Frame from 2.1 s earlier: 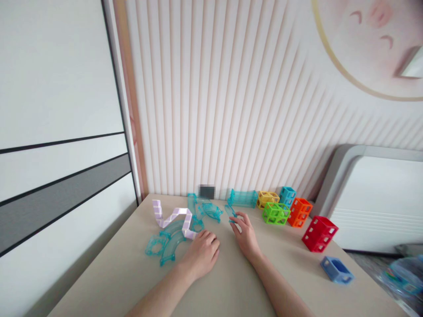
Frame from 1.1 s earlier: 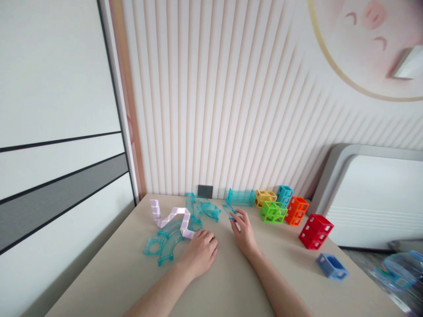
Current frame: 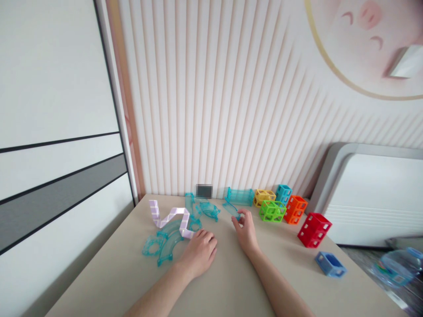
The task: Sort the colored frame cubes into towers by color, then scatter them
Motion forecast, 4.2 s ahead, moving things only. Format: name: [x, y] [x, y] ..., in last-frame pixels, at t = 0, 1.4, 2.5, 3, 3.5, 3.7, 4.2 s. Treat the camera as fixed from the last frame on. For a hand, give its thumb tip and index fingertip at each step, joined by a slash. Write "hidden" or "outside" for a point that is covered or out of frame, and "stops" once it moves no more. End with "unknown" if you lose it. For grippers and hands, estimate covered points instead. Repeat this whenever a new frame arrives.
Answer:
teal S-curved half tube: [232, 210] [232, 214] [229, 223] [224, 242] [224, 238] [225, 240] [219, 229]
left hand: [214, 248]/[216, 248] [230, 223]/[236, 208] [229, 235]/[234, 225] [216, 261]/[227, 239] [216, 247]/[224, 234] [218, 240]/[224, 233] [200, 224]/[212, 219]
right hand: [234, 216]/[235, 211] [240, 217]/[233, 201] [243, 202]/[233, 192] [231, 195]/[233, 189] [242, 219]/[235, 207] [236, 227]/[234, 214] [234, 224]/[234, 216]

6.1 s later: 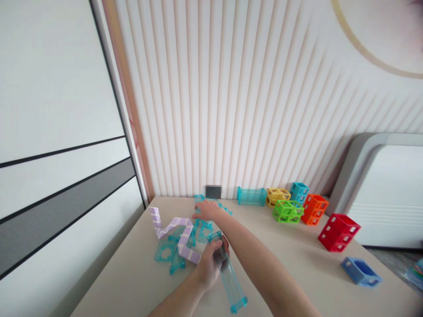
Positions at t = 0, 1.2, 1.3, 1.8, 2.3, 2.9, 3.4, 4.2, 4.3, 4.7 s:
teal S-curved half tube: [227, 271] [230, 274] [230, 273] [231, 275] [230, 275] [230, 273] [231, 274] [237, 258] [237, 259] [233, 272]
teal S-curved half tube: [200, 209] [206, 205] [206, 205] [207, 202] [211, 214] [213, 220] [211, 216] [253, 236] [251, 236] [242, 244]
left hand: [222, 239]/[224, 250] [225, 241]/[228, 253] [225, 241]/[228, 253] [227, 242]/[229, 254] [227, 243]/[229, 253] [227, 241]/[228, 252] [227, 242]/[229, 252] [226, 235]/[231, 236] [226, 235]/[232, 237] [223, 234]/[231, 246]
right hand: [196, 214]/[197, 208] [200, 192]/[200, 190] [200, 192]/[200, 191] [204, 199]/[204, 191] [212, 207]/[209, 203] [207, 214]/[211, 213] [208, 215]/[204, 200] [258, 242]/[253, 221] [256, 244]/[251, 223] [247, 253]/[240, 230]

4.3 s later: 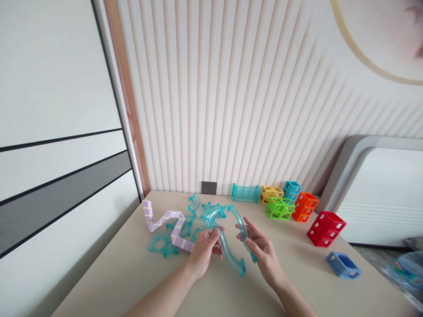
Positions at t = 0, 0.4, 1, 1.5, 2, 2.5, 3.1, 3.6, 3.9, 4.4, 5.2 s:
teal S-curved half tube: [228, 251] [224, 263] [228, 253] [222, 235] [227, 229] [230, 228] [233, 232] [228, 231] [226, 227] [229, 228] [231, 232]
teal S-curved half tube: [243, 230] [234, 237] [233, 240] [224, 228] [228, 222] [231, 221] [233, 226] [228, 223] [227, 221] [229, 220] [231, 225]
left hand: [219, 228]/[225, 231] [216, 227]/[224, 239] [226, 236]/[225, 236] [221, 229]/[215, 226] [209, 220]/[211, 217] [211, 223]/[213, 221] [218, 230]/[215, 239] [206, 219]/[206, 225] [204, 218]/[207, 213] [214, 225]/[209, 212] [225, 237]/[221, 227]
right hand: [247, 237]/[243, 217] [238, 245]/[233, 224] [235, 244]/[230, 225] [238, 239]/[234, 220] [249, 228]/[243, 216] [251, 224]/[241, 220] [248, 224]/[241, 230] [248, 229]/[243, 231] [246, 232]/[243, 229] [244, 232]/[240, 225] [249, 232]/[246, 233]

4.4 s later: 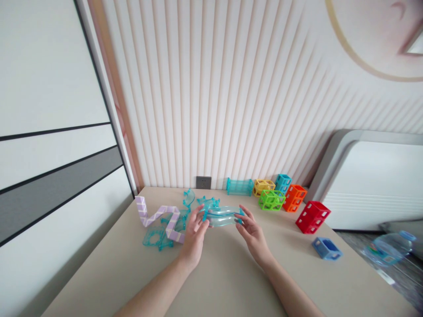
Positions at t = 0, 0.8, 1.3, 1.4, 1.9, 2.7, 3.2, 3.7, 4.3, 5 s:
teal S-curved half tube: [223, 219] [225, 223] [227, 230] [227, 230] [226, 226] [226, 218] [225, 221] [234, 215] [240, 201] [244, 203]
teal S-curved half tube: [223, 212] [224, 217] [226, 223] [226, 223] [225, 220] [226, 213] [225, 217] [235, 209] [240, 196] [244, 198]
left hand: [208, 217]/[204, 205] [219, 229]/[215, 219] [224, 238]/[218, 233] [224, 238]/[219, 232] [223, 234]/[220, 228] [217, 225]/[211, 210] [219, 224]/[213, 215] [220, 227]/[208, 209] [224, 233]/[224, 232] [224, 234]/[225, 237]
right hand: [237, 223]/[233, 216] [241, 223]/[239, 224] [247, 215]/[241, 209] [247, 215]/[240, 211] [248, 216]/[237, 216] [246, 214]/[239, 216] [235, 225]/[233, 217] [243, 216]/[239, 215] [250, 204]/[245, 202] [213, 209]/[204, 199]

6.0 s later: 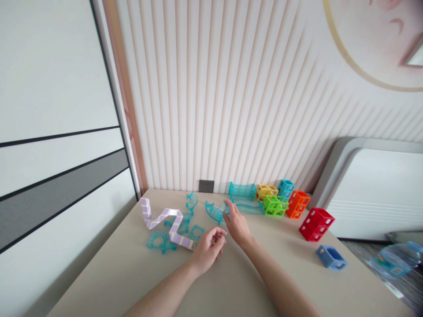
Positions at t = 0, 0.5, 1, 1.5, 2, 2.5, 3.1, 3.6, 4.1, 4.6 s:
teal elbow half tube: [221, 212] [231, 222] [225, 257] [209, 223] [212, 222] [216, 239] [219, 243] [220, 236] [216, 221] [218, 224]
teal elbow half tube: [223, 210] [232, 219] [223, 223] [228, 220] [227, 226] [231, 238] [230, 244] [229, 240] [225, 227] [225, 229]
left hand: [227, 237]/[227, 236] [225, 231]/[224, 227] [224, 231]/[222, 230] [212, 222]/[205, 220] [215, 224]/[210, 223] [223, 230]/[221, 230] [221, 229]/[220, 224] [217, 226]/[214, 225] [214, 224]/[207, 227] [217, 227]/[210, 228]
right hand: [226, 212]/[223, 202] [235, 220]/[231, 205] [221, 240]/[219, 226] [224, 226]/[224, 218] [226, 226]/[226, 214] [230, 231]/[219, 220] [227, 234]/[217, 222] [233, 230]/[222, 213] [223, 236]/[220, 225] [222, 236]/[225, 240]

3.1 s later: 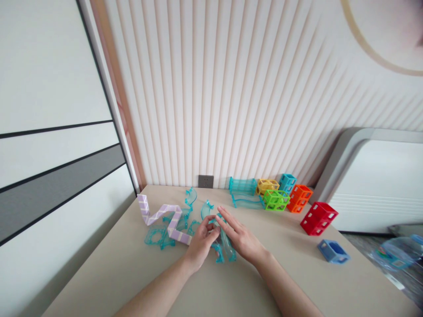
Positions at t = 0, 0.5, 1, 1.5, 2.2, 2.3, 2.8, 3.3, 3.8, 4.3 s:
teal elbow half tube: [217, 240] [218, 234] [213, 218] [216, 221] [216, 225] [216, 225] [218, 222] [218, 222] [216, 216] [219, 213]
teal elbow half tube: [228, 242] [227, 237] [223, 224] [224, 225] [221, 225] [221, 225] [222, 222] [222, 220] [219, 213] [221, 208]
left hand: [220, 225]/[219, 220] [216, 222]/[214, 221] [213, 220]/[206, 223] [215, 223]/[209, 224] [214, 224]/[208, 218] [214, 223]/[206, 213] [216, 222]/[210, 207] [216, 223]/[209, 210] [211, 216]/[201, 207] [212, 218]/[202, 211]
right hand: [226, 230]/[216, 218] [233, 226]/[221, 209] [222, 232]/[219, 221] [221, 231]/[224, 235] [221, 232]/[225, 239] [221, 232]/[226, 239] [223, 230]/[228, 237] [224, 226]/[229, 238] [223, 224]/[224, 208] [229, 217]/[236, 199]

